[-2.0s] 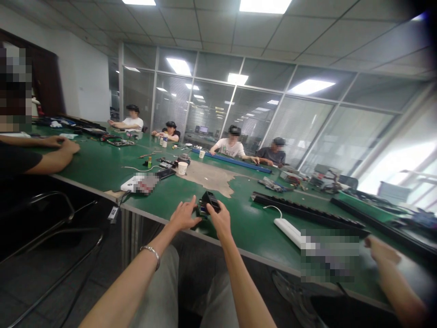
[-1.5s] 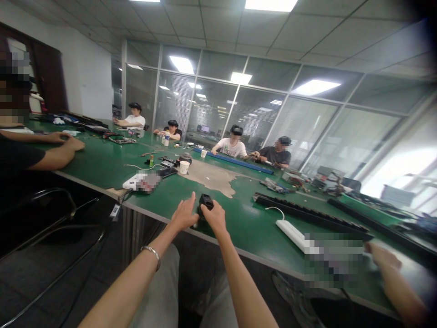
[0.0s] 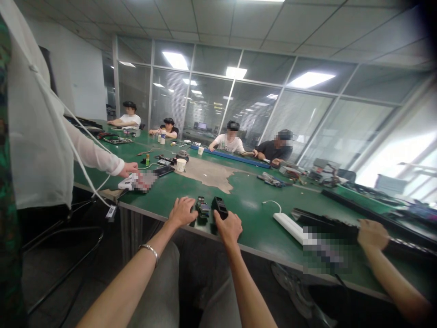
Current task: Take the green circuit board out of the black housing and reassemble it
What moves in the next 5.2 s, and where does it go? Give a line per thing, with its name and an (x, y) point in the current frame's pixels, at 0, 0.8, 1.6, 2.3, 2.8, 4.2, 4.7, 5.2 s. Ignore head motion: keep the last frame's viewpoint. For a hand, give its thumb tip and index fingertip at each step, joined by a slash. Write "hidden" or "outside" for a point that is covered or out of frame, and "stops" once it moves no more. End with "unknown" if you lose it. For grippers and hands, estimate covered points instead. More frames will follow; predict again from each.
black housing: (219, 209) (203, 203) (207, 197) (221, 211) (211, 201) (219, 198) (220, 209) (215, 199)
left hand: (196, 212)/(197, 200) (195, 211)/(192, 192) (198, 214)/(194, 196) (198, 212)/(195, 198) (196, 211)/(195, 198) (200, 215)/(195, 194) (205, 221)/(194, 194) (206, 221)/(195, 193)
right hand: (217, 211)/(224, 214) (201, 208)/(209, 210) (208, 203)/(214, 203) (220, 216)/(230, 215) (215, 206)/(223, 203) (218, 204)/(225, 201) (220, 214)/(231, 210) (218, 204)/(224, 203)

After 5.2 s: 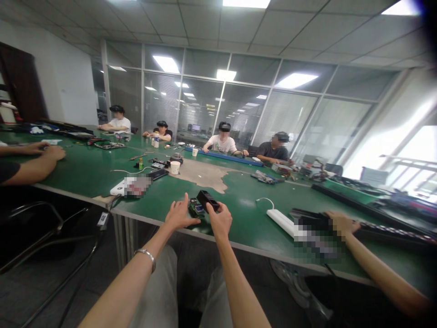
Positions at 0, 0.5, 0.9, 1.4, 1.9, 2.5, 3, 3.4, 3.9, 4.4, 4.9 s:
black housing: (208, 200) (194, 205) (196, 207) (213, 202) (213, 208) (213, 208) (199, 201) (196, 208) (198, 208) (204, 197) (213, 210)
right hand: (211, 204)/(217, 204) (197, 207)/(204, 205) (196, 211)/(204, 208) (215, 205)/(221, 204) (214, 212)/(224, 208) (217, 211)/(223, 210) (203, 203)/(208, 204) (198, 209)/(205, 207) (199, 212)/(205, 209) (207, 201)/(213, 199) (213, 215)/(225, 210)

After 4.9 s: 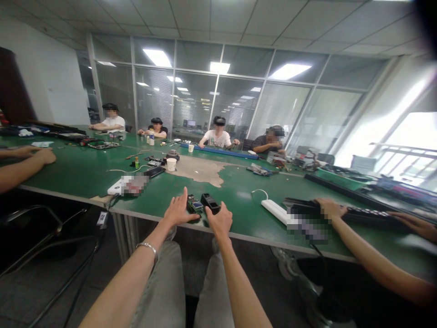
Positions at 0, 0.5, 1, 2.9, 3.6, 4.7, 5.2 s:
black housing: (210, 203) (205, 198) (198, 199) (213, 201) (199, 197) (197, 203) (211, 194)
right hand: (210, 208)/(221, 203) (208, 199)/(212, 199) (199, 201)/(205, 201) (216, 204)/(220, 202) (201, 201)/(207, 199) (196, 208)/(204, 203) (211, 197)/(217, 193)

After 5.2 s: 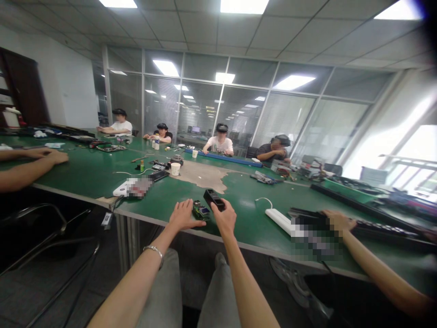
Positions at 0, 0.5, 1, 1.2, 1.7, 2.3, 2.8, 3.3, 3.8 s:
black housing: (214, 200) (218, 209) (216, 206) (209, 201) (203, 202) (199, 206) (205, 196) (217, 207) (216, 209)
right hand: (214, 203)/(220, 199) (218, 212)/(226, 207) (217, 208)/(222, 206) (211, 204)/(216, 203) (203, 205)/(209, 203) (198, 212)/(205, 211) (206, 201)/(211, 198) (217, 210)/(223, 207) (216, 213)/(224, 207)

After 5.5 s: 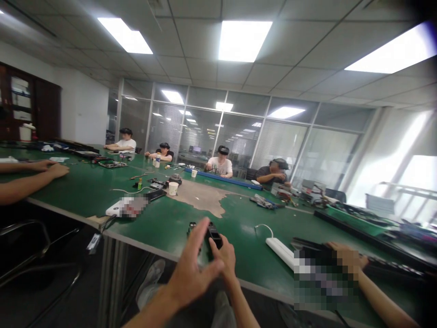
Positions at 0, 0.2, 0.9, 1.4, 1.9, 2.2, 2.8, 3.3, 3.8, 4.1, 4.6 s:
black housing: (214, 236) (213, 224) (195, 229) (195, 231) (207, 230) (209, 234) (202, 226) (194, 231) (200, 222) (211, 229) (210, 234)
left hand: (213, 274)/(203, 233) (202, 237)/(187, 206) (197, 249)/(183, 214) (195, 249)/(183, 220) (198, 248)/(188, 226) (199, 248)/(189, 227) (198, 248)/(190, 229) (193, 248)/(186, 222) (197, 249)/(188, 225) (200, 247)/(190, 227) (200, 247)/(191, 228)
right hand: (212, 237)/(218, 234) (219, 224)/(217, 228) (196, 232)/(200, 232) (194, 235)/(200, 235) (208, 233)/(213, 232) (207, 239)/(219, 232) (204, 228)/(208, 227) (193, 237)/(200, 234) (201, 226)/(206, 224) (212, 233)/(218, 230) (209, 239)/(222, 232)

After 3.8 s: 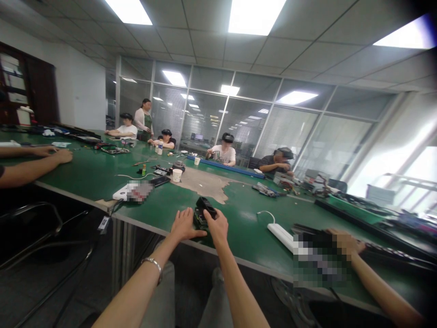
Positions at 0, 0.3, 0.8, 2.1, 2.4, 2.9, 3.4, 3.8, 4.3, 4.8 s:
black housing: (206, 208) (217, 215) (216, 219) (201, 216) (203, 212) (218, 217) (216, 215) (206, 209) (201, 216) (209, 206)
right hand: (208, 212)/(212, 210) (219, 218)/(223, 215) (216, 223)/(228, 218) (200, 221)/(209, 215) (204, 214)/(209, 210) (218, 220)/(224, 217) (217, 218)/(223, 215) (206, 212)/(211, 210) (200, 222)/(208, 215) (210, 212)/(214, 211)

